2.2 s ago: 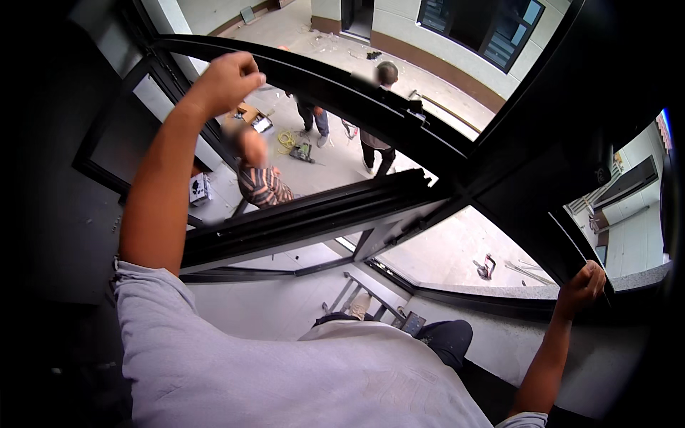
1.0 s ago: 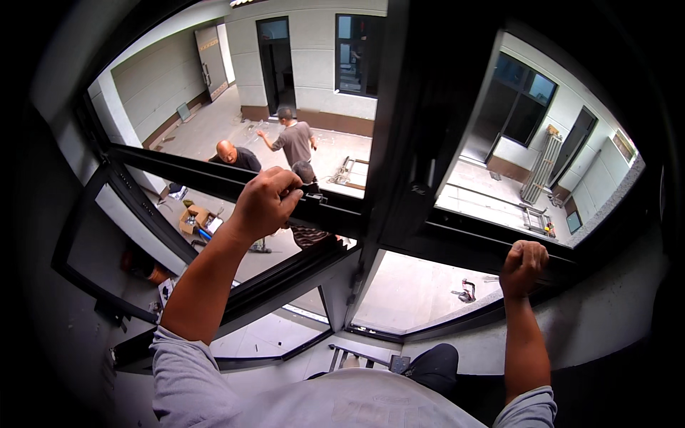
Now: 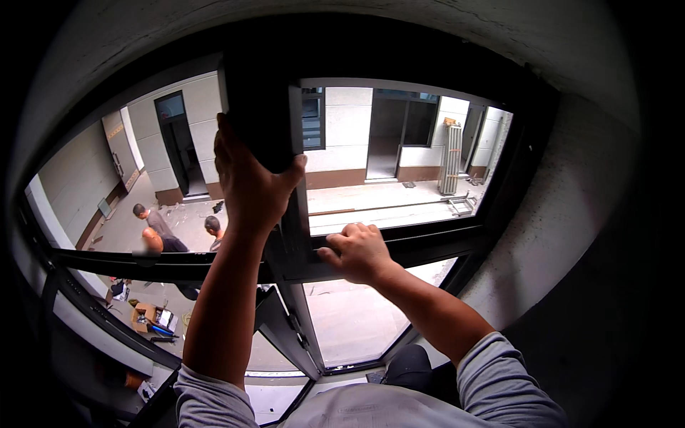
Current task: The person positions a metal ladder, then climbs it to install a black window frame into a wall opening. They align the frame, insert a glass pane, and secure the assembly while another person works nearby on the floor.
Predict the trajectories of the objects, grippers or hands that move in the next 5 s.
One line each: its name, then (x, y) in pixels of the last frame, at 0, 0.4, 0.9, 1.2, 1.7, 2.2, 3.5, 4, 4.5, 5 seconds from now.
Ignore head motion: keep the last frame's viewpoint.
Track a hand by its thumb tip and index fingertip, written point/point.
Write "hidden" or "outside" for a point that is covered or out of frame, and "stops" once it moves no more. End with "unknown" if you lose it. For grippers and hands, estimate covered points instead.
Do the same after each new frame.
long black glazing bead: (412, 86) (412, 86) (412, 86) (412, 86) (412, 86) (412, 86) (428, 89) (435, 91) (423, 159) (363, 243)
left hand: (297, 162)/(223, 115) (291, 159)/(221, 118) (299, 163)/(224, 117) (298, 163)/(226, 118) (299, 156)/(222, 124) (303, 157)/(223, 123) (291, 151)/(215, 122) (288, 150)/(214, 123) (300, 155)/(226, 121) (359, 264)/(333, 231)
right hand: (325, 252)/(337, 247) (311, 259)/(332, 257) (360, 222)/(368, 196) (353, 179)/(342, 187) (315, 151)/(288, 161) (297, 199)/(299, 191) (466, 77)/(425, 90) (457, 69)/(425, 85) (460, 121)/(451, 136) (359, 304)/(360, 299)

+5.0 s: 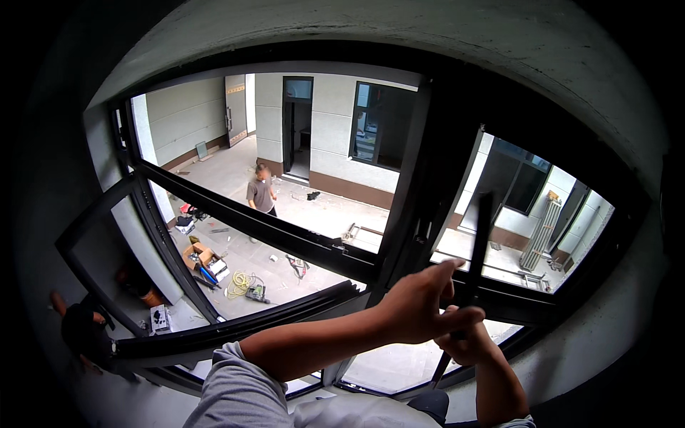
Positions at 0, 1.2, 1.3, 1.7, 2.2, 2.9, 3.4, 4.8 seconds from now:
long black glazing bead: (472, 284) (231, 214) (229, 215) (235, 207) hidden hidden hidden hidden
long black glazing bead: (495, 291) (495, 291) (495, 291) (495, 291) (495, 291) (485, 287) (481, 287) (232, 201)
left hand: (470, 300)/(457, 264) (238, 205)/(215, 207) (237, 204)/(213, 205) (244, 195)/(226, 195) (403, 171)/(372, 117) (465, 312)/(450, 275) (461, 303)/(458, 287) (229, 210)/(242, 202)
right hand: (438, 336)/(440, 331) (431, 389)/(431, 384) (433, 392)/(433, 388) (444, 388)/(444, 385) (505, 281)/(506, 284) (499, 275)/(500, 281) (499, 276)/(500, 281) (492, 297)/(497, 294)

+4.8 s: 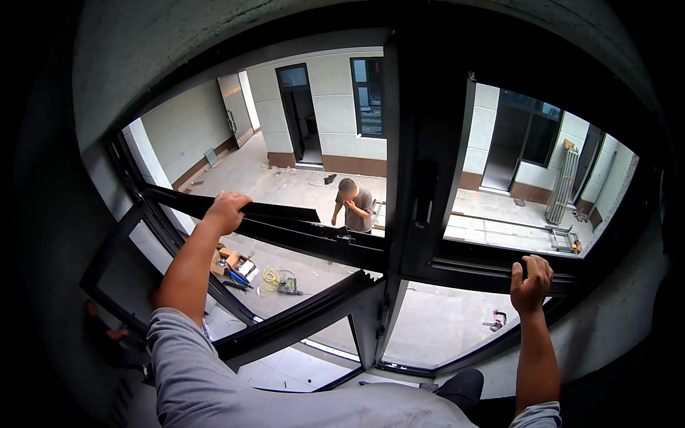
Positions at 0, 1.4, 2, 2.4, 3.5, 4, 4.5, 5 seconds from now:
short black glazing bead: (457, 160) (457, 160) (449, 163) (448, 167) (451, 172) (464, 169) (544, 214) (256, 203)
left hand: (237, 214)/(248, 204) (363, 158)/(324, 114) (443, 134)/(373, 78) (451, 129)/(376, 79) (470, 124)/(383, 76) (456, 131)/(379, 79) (490, 265)/(490, 177) (257, 215)/(264, 200)
right hand: (518, 265)/(523, 262) (482, 245)/(483, 242) (447, 155)/(426, 163) (430, 171)/(433, 166) (456, 149)/(460, 147) (470, 149)/(469, 153) (522, 204)/(532, 199) (496, 270)/(497, 272)

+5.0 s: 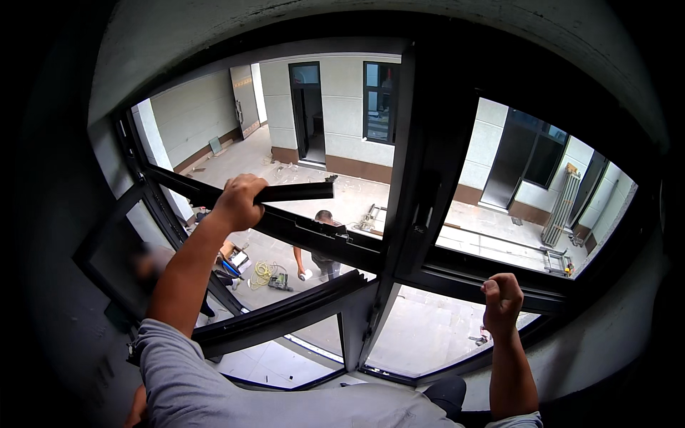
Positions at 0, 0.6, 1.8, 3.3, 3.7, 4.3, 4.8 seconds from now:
short black glazing bead: (262, 194) (247, 208) (247, 201) hidden hidden hidden hidden
short black glazing bead: (615, 239) (615, 239) (615, 239) (625, 239) (627, 235) (615, 222) (514, 271)
left hand: (261, 205)/(269, 192) (249, 213)/(261, 207) (246, 211)/(257, 192) (441, 141)/(401, 73) (424, 123)/(405, 72) (439, 132)/(434, 77) (475, 322)/(478, 296)
right hand: (490, 284)/(490, 285) (491, 289)/(493, 288) (484, 296)/(485, 297) (615, 212)/(647, 210) (619, 212)/(642, 207) (594, 220)/(602, 216) (533, 261)/(525, 238)

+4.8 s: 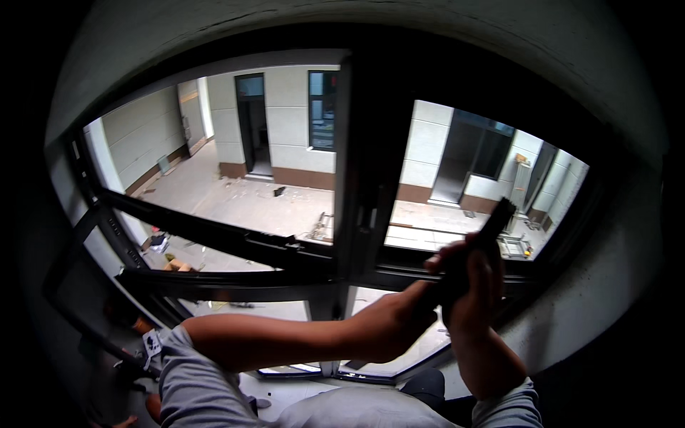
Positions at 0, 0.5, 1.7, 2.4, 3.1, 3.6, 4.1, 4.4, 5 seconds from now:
short black glazing bead: (466, 262) (398, 281) (396, 290) (211, 207) (195, 226) (192, 225) hidden hidden hidden
left hand: (435, 316)/(435, 291) (366, 320)/(360, 312) (355, 331)/(353, 317) (210, 212)/(220, 203) (194, 230)/(206, 219) (195, 227)/(207, 215) (269, 239)/(268, 233) (297, 249)/(284, 240) (297, 246)/(297, 263)
right hand: (485, 250)/(474, 229) (447, 246)/(442, 239) (452, 255)/(453, 249) (457, 293)/(458, 294) (468, 272)/(469, 271) stops

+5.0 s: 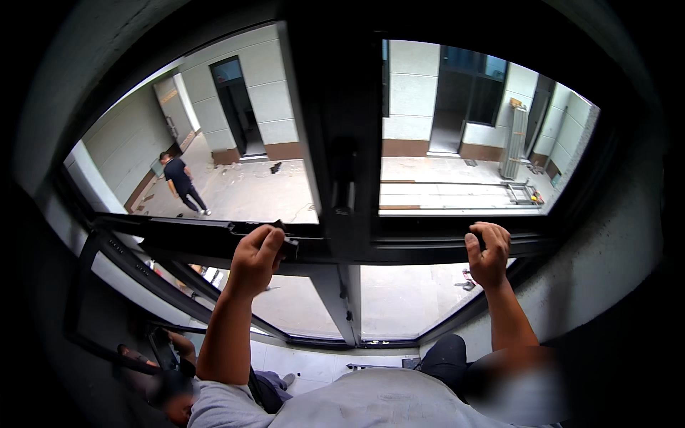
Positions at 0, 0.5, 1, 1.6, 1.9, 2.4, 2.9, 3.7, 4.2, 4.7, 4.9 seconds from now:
small dark plastic shim: (278, 227) (375, 324) (505, 231) (533, 225) (539, 223) (533, 227) (532, 224) (517, 226) stops
small dark plastic shim: hidden hidden hidden (269, 229) (272, 226) (249, 215) (238, 228) (407, 323) (544, 232) (545, 219) (541, 223)
left hand: (279, 233)/(283, 250) (375, 316)/(371, 324) (352, 307)/(354, 313) (258, 242)/(257, 241) (270, 227)/(269, 217) (241, 215)/(239, 212) (251, 226)/(233, 229) (400, 328)/(409, 316) (369, 324)/(380, 320) (375, 335)/(387, 329) (379, 337)/(390, 332)
right hand: (472, 235)/(474, 231) (382, 336)/(384, 316) (500, 245)/(506, 240) (528, 225)/(532, 223) (529, 225)/(539, 218) (527, 225)/(534, 222) (526, 224)/(535, 219) (415, 335)/(414, 305) (539, 235)/(544, 232) (547, 218)/(547, 219) (544, 222)/(546, 220)

